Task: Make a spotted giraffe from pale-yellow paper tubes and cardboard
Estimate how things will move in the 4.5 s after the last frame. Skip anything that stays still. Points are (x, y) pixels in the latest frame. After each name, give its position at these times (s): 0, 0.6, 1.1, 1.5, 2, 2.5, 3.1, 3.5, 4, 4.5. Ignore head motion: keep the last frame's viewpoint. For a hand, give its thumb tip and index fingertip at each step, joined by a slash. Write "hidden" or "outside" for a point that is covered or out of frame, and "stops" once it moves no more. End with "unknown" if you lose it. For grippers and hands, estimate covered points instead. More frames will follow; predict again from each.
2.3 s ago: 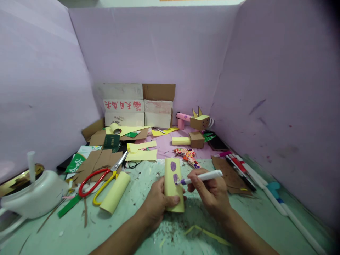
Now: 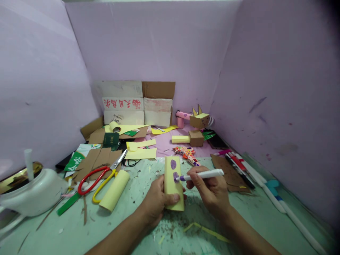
white marker with purple tip: (201, 175) (202, 175) (202, 175) (204, 174) (206, 174) (202, 176) (203, 174) (204, 173) (214, 168) (205, 173)
right hand: (191, 173)/(188, 178) (192, 173)/(188, 177) (192, 172)/(189, 176) (194, 172)/(190, 175) (196, 171)/(192, 175) (192, 174)/(189, 178) (194, 172)/(191, 177) (195, 171)/(192, 176) (204, 165)/(198, 164) (196, 172)/(190, 172)

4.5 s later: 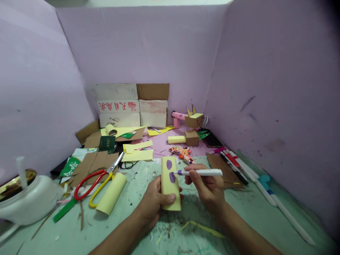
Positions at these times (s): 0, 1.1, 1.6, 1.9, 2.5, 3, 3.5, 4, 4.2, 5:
pale-yellow paper tube with purple spots: (171, 183) (173, 187) (178, 179) (172, 175) (167, 171) stops
white marker with purple tip: (198, 172) (188, 164) (199, 163) (203, 158) (189, 170) (199, 175) (192, 178) stops
left hand: (181, 198)/(176, 180) (178, 204)/(178, 182) (190, 207)/(180, 188) (183, 193)/(176, 190) (182, 189)/(176, 183) (177, 188)/(173, 183) (178, 188)/(175, 183) (179, 190)/(177, 184) (180, 187)/(177, 182) (180, 189)/(177, 183)
right hand: (190, 171)/(185, 172) (184, 165)/(181, 158) (186, 163)/(188, 153) (196, 155)/(195, 150) (184, 168)/(178, 167) (186, 172)/(185, 176) (180, 176)/(180, 180) (179, 175)/(178, 180) stops

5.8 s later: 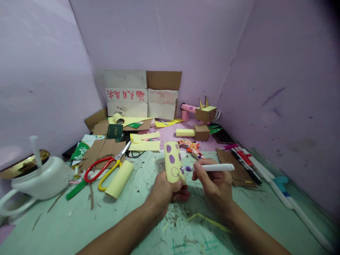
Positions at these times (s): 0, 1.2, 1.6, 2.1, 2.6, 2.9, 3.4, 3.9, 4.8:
white marker with purple tip: (208, 168) (200, 171) (201, 170) (202, 169) (202, 170) (201, 171) (201, 171) (201, 172) (203, 170)
left hand: (186, 183)/(182, 176) (191, 179)/(185, 174) (192, 179)/(185, 174) (191, 181)/(184, 176) (192, 179)/(185, 176) (193, 177)/(186, 175) (192, 178)/(186, 174) (192, 178)/(186, 174) (191, 181)/(184, 176)
right hand: (194, 165)/(193, 170) (189, 170)/(187, 172) (189, 169)/(187, 172) (190, 168)/(189, 171) (189, 169)/(188, 171) (189, 169)/(187, 171) (189, 169)/(188, 172) (188, 170)/(186, 172) (190, 168)/(189, 171)

